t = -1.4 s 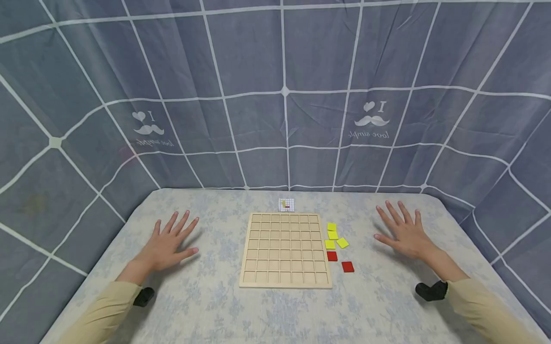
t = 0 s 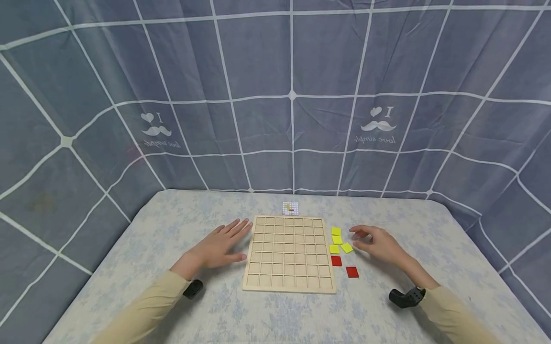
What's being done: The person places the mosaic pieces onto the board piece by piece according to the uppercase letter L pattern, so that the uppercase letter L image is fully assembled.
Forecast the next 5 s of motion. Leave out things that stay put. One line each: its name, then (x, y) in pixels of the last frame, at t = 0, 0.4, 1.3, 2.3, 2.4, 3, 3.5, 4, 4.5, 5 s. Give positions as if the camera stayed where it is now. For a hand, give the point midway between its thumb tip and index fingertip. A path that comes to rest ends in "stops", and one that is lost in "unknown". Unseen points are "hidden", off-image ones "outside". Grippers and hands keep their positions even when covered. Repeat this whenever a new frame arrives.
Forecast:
yellow square tile: (347, 247) (347, 247) (347, 249) (335, 240) (331, 238) (306, 227) (288, 222) (279, 227) stops
left hand: (246, 241) (254, 251) (254, 252) unknown
right hand: (349, 238) (346, 247) (348, 251) (335, 243) (332, 241) (305, 229) (288, 225) (279, 229) stops

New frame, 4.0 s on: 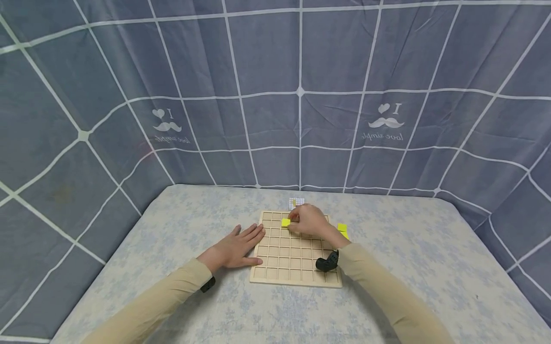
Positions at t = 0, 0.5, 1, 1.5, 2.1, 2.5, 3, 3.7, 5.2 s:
yellow square tile: (342, 227) (342, 227) (342, 227) (342, 227) (342, 227) (342, 227) (342, 227) (343, 226) (319, 219)
right hand: (285, 224) (284, 225) (285, 225) (303, 213) (334, 217) (342, 227) (340, 228) (342, 228) (319, 223)

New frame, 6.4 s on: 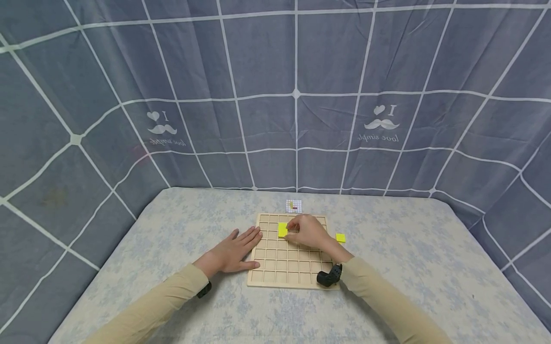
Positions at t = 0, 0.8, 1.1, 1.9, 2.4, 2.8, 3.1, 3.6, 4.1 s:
right hand: (282, 234) (282, 237) (283, 237) (311, 225) (333, 227) (341, 236) stops

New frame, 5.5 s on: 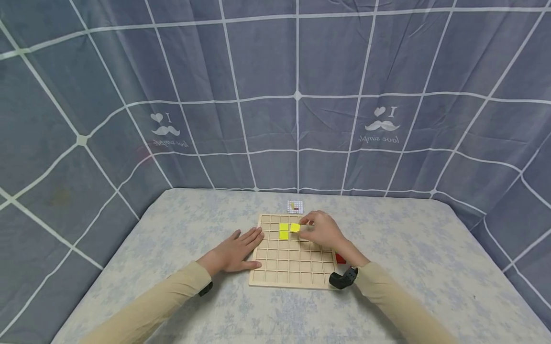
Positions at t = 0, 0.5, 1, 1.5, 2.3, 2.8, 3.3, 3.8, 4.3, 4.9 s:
yellow square tile: (295, 227) (284, 236) (284, 243) stops
right hand: (295, 231) (284, 238) (284, 244) (284, 245) (284, 247) (284, 247) (285, 245) (305, 232) (331, 235) (339, 249)

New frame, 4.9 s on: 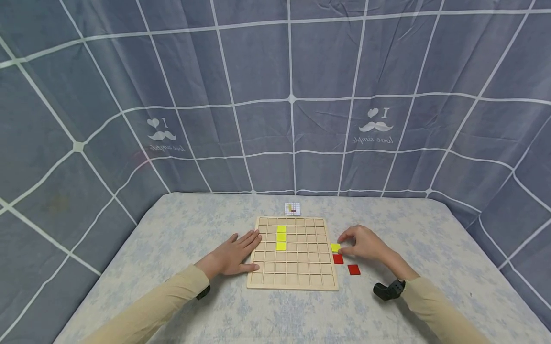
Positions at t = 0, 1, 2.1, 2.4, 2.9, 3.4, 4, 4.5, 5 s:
yellow square tile: (336, 247) (337, 243) (304, 237) (292, 242) (282, 253) stops
right hand: (336, 249) (338, 245) (304, 241) (293, 244) (283, 255) (281, 257) (281, 259) (281, 259) (284, 253)

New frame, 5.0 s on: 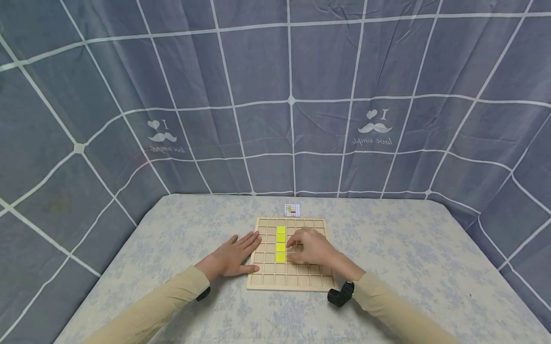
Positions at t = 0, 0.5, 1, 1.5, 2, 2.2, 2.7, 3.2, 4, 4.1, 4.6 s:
red square tile: (338, 259) (338, 259) (338, 259) (338, 259) (337, 260) (337, 260) (340, 256) (330, 246) (296, 252) (294, 253) (292, 257)
right hand: (284, 254) (300, 245) (323, 241) (338, 254) (339, 263) (339, 264) (342, 258) (331, 249) (297, 256) (296, 257) (293, 259)

